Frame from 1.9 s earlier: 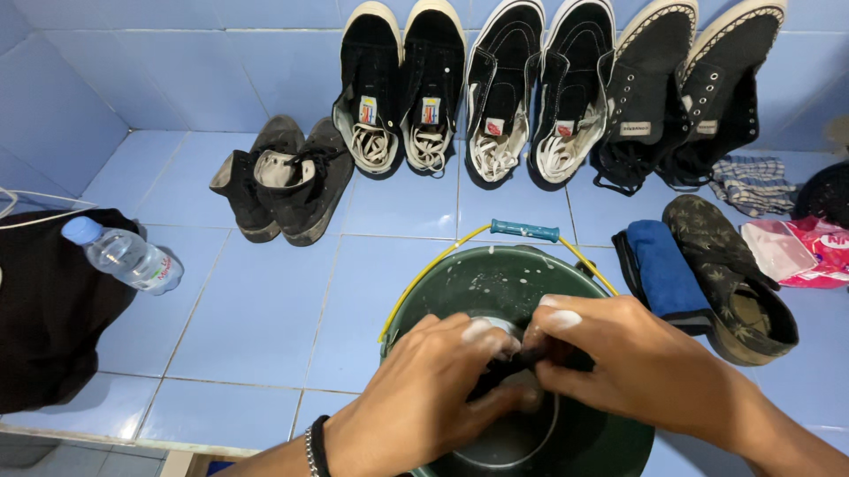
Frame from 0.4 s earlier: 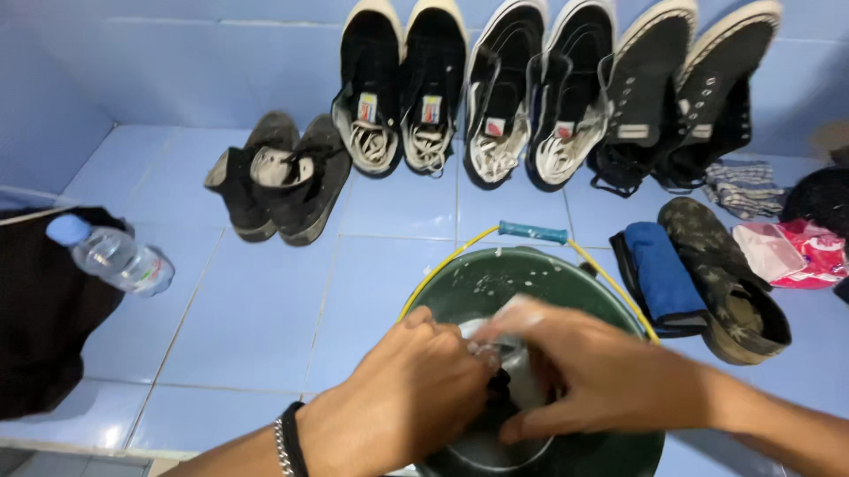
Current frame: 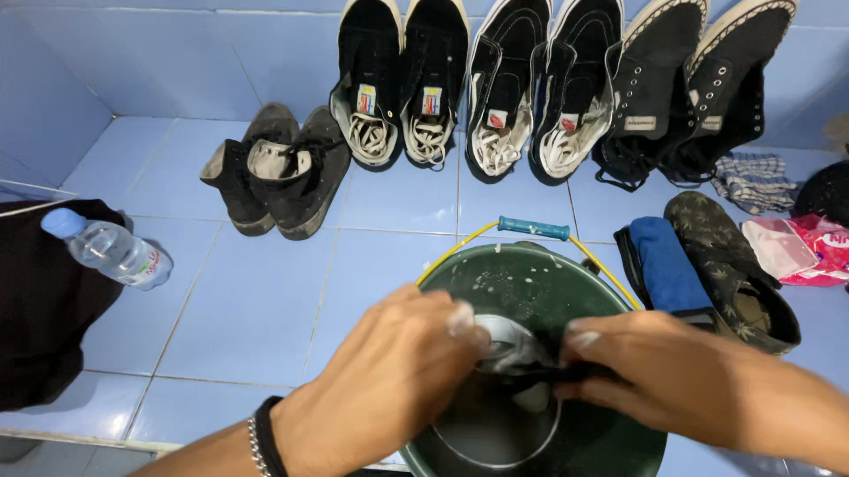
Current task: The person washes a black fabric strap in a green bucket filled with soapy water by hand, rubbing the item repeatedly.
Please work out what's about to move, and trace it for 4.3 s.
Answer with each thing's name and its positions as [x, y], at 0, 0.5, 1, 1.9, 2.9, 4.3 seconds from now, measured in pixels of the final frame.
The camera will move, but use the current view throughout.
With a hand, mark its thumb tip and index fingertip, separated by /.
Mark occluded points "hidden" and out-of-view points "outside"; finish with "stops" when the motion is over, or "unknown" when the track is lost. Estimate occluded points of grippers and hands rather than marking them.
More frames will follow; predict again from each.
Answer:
black fabric strap: [531, 375] [544, 376] [538, 375] [547, 382] [530, 357] [506, 352]
left hand: [485, 366]/[460, 383] [486, 387]/[490, 382] [477, 376]/[485, 392] [475, 401]/[498, 386] [574, 404]/[525, 366] [515, 338]/[459, 366]
right hand: [567, 396]/[570, 386] [594, 383]/[588, 375] [578, 383]/[574, 370] [596, 389]/[590, 380] [564, 378]/[552, 361] [517, 390]/[519, 415]

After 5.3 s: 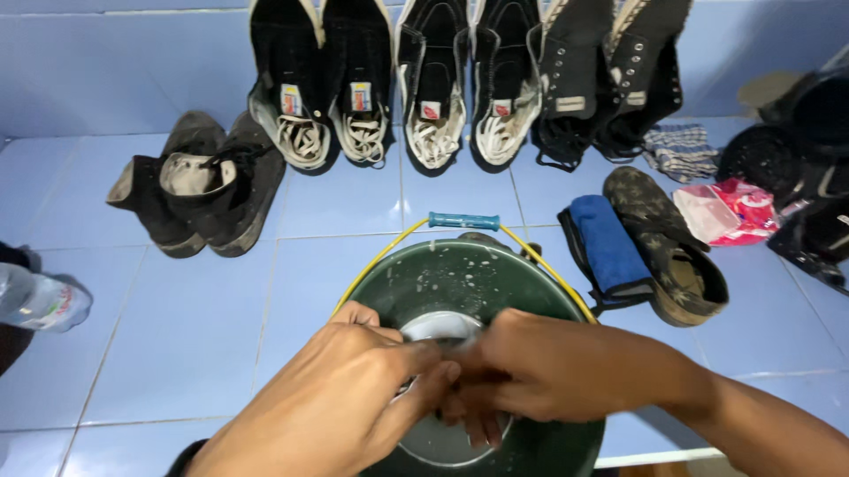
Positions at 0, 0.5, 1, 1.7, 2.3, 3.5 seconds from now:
black fabric strap: [448, 355] [445, 355] [444, 381] [437, 392] [430, 358] [460, 367]
left hand: [444, 373]/[423, 398] [437, 371]/[407, 389] [425, 384]/[390, 407] [424, 394]/[398, 420] [408, 382]/[384, 408] [499, 402]/[490, 273]
right hand: [452, 412]/[471, 432] [484, 404]/[441, 327] [500, 419]/[507, 429] [453, 428]/[477, 448] [420, 424]/[411, 361] [497, 451]/[467, 373]

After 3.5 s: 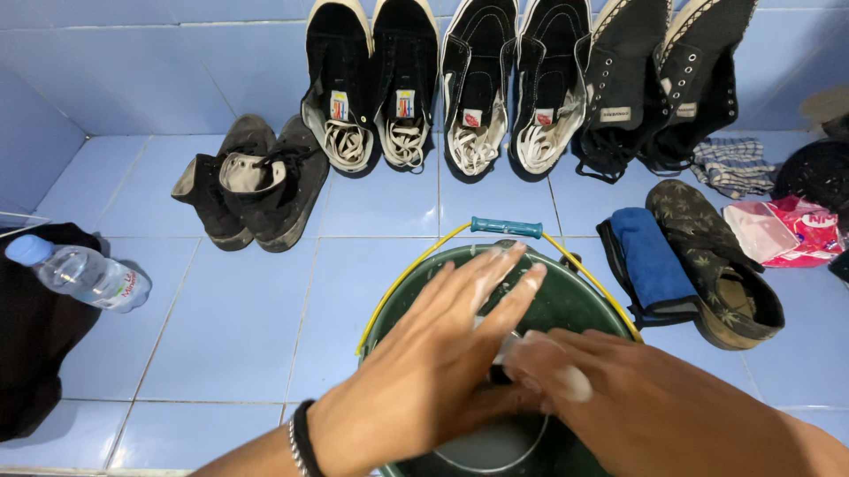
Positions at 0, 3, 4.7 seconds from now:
black fabric strap: [501, 371] [531, 396] [609, 347]
left hand: [542, 408]/[539, 279] outside/[569, 317] [483, 403]/[468, 390]
right hand: [537, 458]/[509, 377] [600, 422]/[594, 405] [738, 339]/[745, 334]

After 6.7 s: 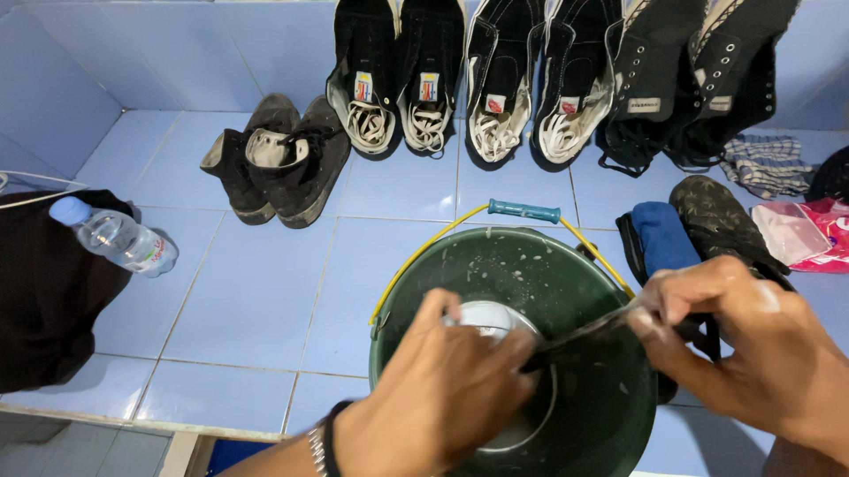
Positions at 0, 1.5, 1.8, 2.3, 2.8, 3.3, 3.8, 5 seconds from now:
black fabric strap: [584, 331] [515, 337] [519, 334] [499, 341] [496, 339] [486, 307] [507, 344] [514, 344]
left hand: [525, 380]/[512, 406] [516, 355]/[495, 382] [492, 324]/[455, 368] [492, 329]/[459, 371] [491, 333]/[467, 367] [462, 300]/[435, 340] [485, 340]/[470, 366] [479, 347]/[493, 354]
right hand: [653, 330]/[682, 318] [540, 358]/[540, 347] [541, 378]/[529, 316] [505, 367]/[516, 391] [509, 365]/[486, 293] [547, 390]/[521, 317] [513, 378]/[523, 391] [486, 373]/[493, 343]

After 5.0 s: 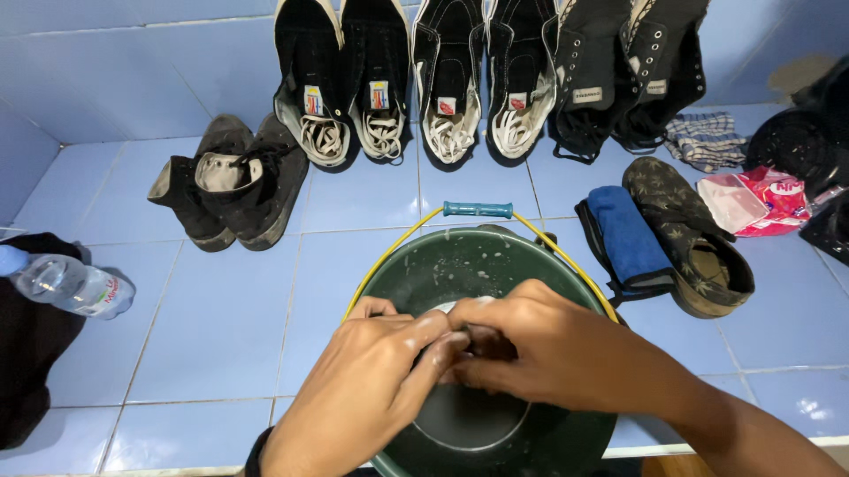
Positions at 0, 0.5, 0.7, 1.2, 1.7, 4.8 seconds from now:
black fabric strap: [475, 344] [440, 335] [448, 340] [461, 340] hidden [625, 330]
left hand: [441, 352]/[457, 356] [393, 325]/[371, 376] [429, 337]/[402, 374] [434, 343]/[408, 381] [531, 395]/[522, 378] [508, 374]/[486, 378]
right hand: [450, 377]/[455, 346] [512, 410]/[500, 357] [455, 381]/[477, 335] [494, 357]/[512, 369] [539, 401]/[582, 395] unknown

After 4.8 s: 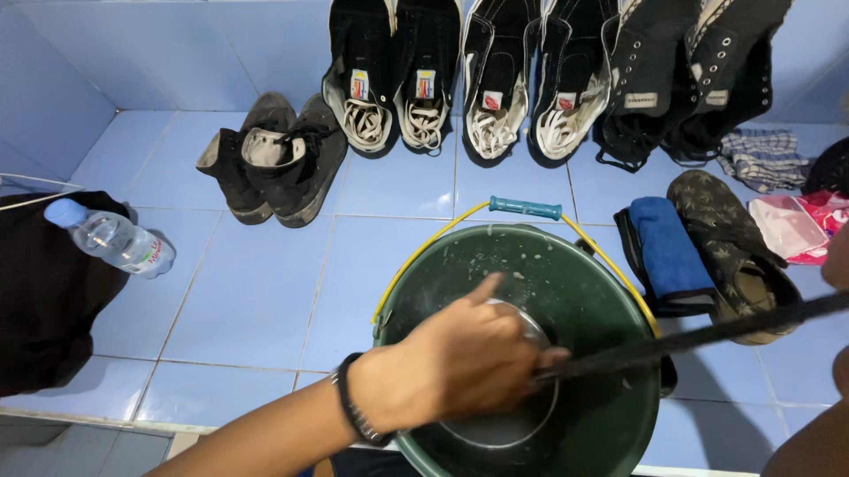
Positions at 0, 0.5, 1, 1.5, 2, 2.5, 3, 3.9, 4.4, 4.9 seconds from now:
black fabric strap: [677, 342] [609, 315] [637, 321] [620, 312] [596, 334] [657, 283] [588, 319] [639, 340] [664, 350] [684, 314]
left hand: [547, 372]/[521, 374] [578, 453]/[595, 276] [533, 375]/[506, 377] [565, 440]/[580, 256] [591, 349]/[551, 312] [514, 421]/[506, 317] [596, 317]/[570, 290] [562, 461]/[577, 238] [589, 397]/[519, 382] [508, 380]/[479, 366]

